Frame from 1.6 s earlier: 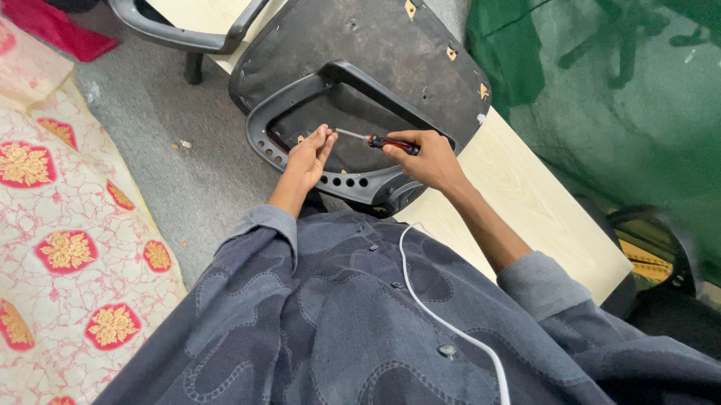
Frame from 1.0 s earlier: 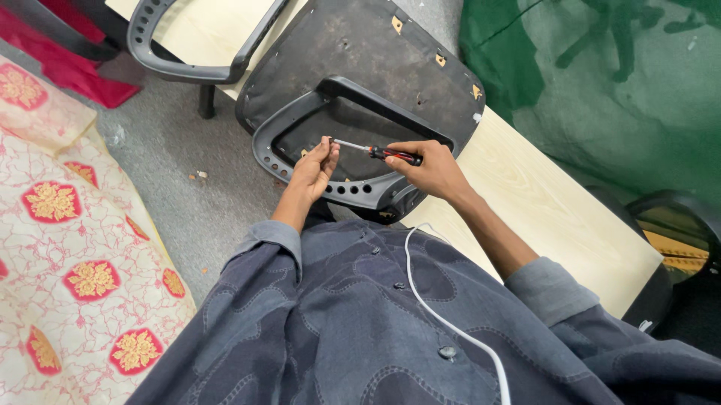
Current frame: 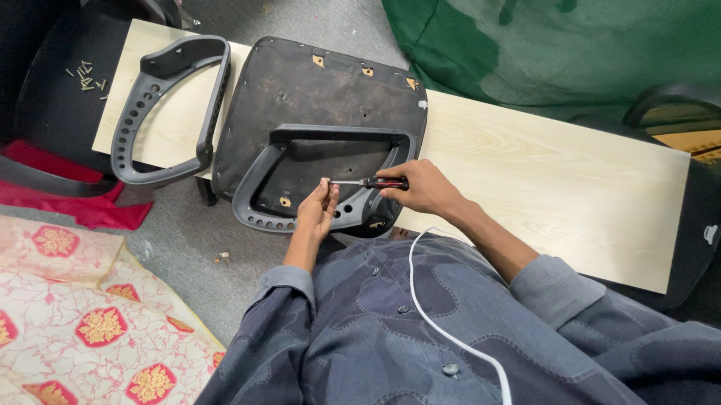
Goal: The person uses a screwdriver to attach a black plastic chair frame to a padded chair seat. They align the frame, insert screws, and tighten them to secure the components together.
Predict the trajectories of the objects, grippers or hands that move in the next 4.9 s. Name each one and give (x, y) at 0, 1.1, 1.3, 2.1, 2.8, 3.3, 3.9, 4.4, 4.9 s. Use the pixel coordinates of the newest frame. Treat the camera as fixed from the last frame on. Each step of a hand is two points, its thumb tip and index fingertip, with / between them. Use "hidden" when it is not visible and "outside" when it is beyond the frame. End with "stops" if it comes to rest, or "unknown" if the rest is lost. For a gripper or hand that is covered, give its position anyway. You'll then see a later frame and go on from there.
red and black screwdriver: (372, 182) (372, 185) (374, 186) (380, 182) (381, 193) (387, 200) (379, 199) (380, 200) (373, 198)
black plastic armrest frame: (324, 180) (324, 180) (324, 180) (324, 180) (339, 171) (362, 156) (364, 157) stops
small metal screw: (330, 182) (325, 175) (327, 175) (334, 165) (338, 182) (348, 193) hidden hidden (346, 209)
left hand: (323, 180)/(329, 181) (317, 172)/(324, 175) (318, 172)/(327, 175) (287, 193)/(297, 195) (292, 221)/(298, 223) (322, 214)/(328, 220) (346, 215)/(335, 203) (352, 224)/(340, 207) (352, 224)/(347, 205)
right hand: (383, 195)/(379, 173) (383, 200)/(381, 178) (383, 201)/(382, 179) (393, 191)/(392, 179) (393, 202)/(393, 189) (396, 206)/(397, 195) (385, 203)/(388, 192) (384, 205)/(387, 193) (379, 195)/(386, 195)

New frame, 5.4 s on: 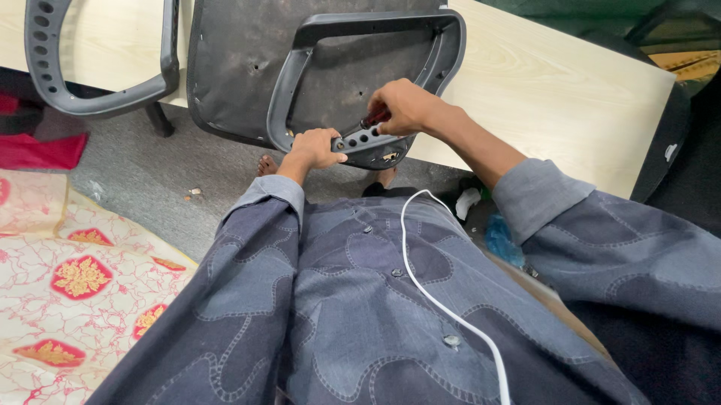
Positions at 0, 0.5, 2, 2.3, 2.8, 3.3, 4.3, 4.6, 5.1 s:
red and black screwdriver: (370, 120) (363, 119) hidden (356, 125) (353, 120) (350, 123) stops
right hand: (375, 128)/(371, 113) (353, 108)/(371, 111) (343, 130)/(364, 116) (358, 141)/(360, 120) (346, 133)/(363, 123) (353, 134)/(358, 130) (345, 130)/(355, 122) (358, 134)/(352, 129) (353, 138)/(342, 115)

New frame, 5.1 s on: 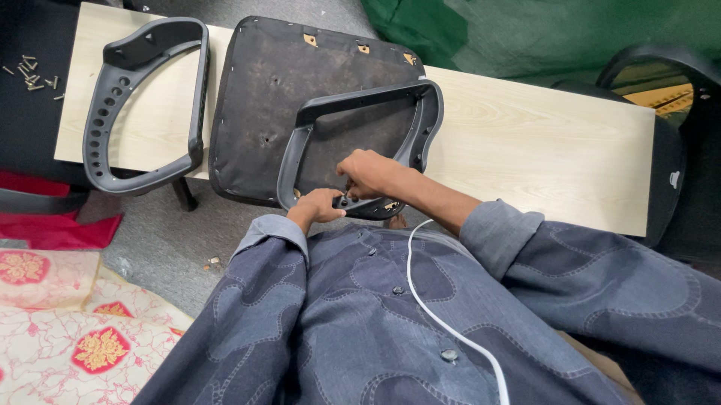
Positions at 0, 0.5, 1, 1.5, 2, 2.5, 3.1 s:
red and black screwdriver: (349, 185) (355, 174) (348, 172) (348, 151) (347, 143) (359, 174) (358, 176)
black plastic armrest frame: (358, 147) (360, 150) (359, 149) (351, 142) (304, 136) (299, 137) (302, 129)
left hand: (343, 215)/(340, 194) (327, 217)/(311, 181) (319, 197)/(326, 203) (320, 191)/(318, 194) (274, 163)/(265, 163) (274, 149)/(248, 150) (274, 171)/(235, 139)
right hand: (353, 193)/(343, 175) (347, 179)/(355, 168) (349, 183)/(342, 167) (347, 160)/(341, 140) (358, 146)/(354, 130) (378, 177)/(374, 171) (374, 196)/(366, 164)

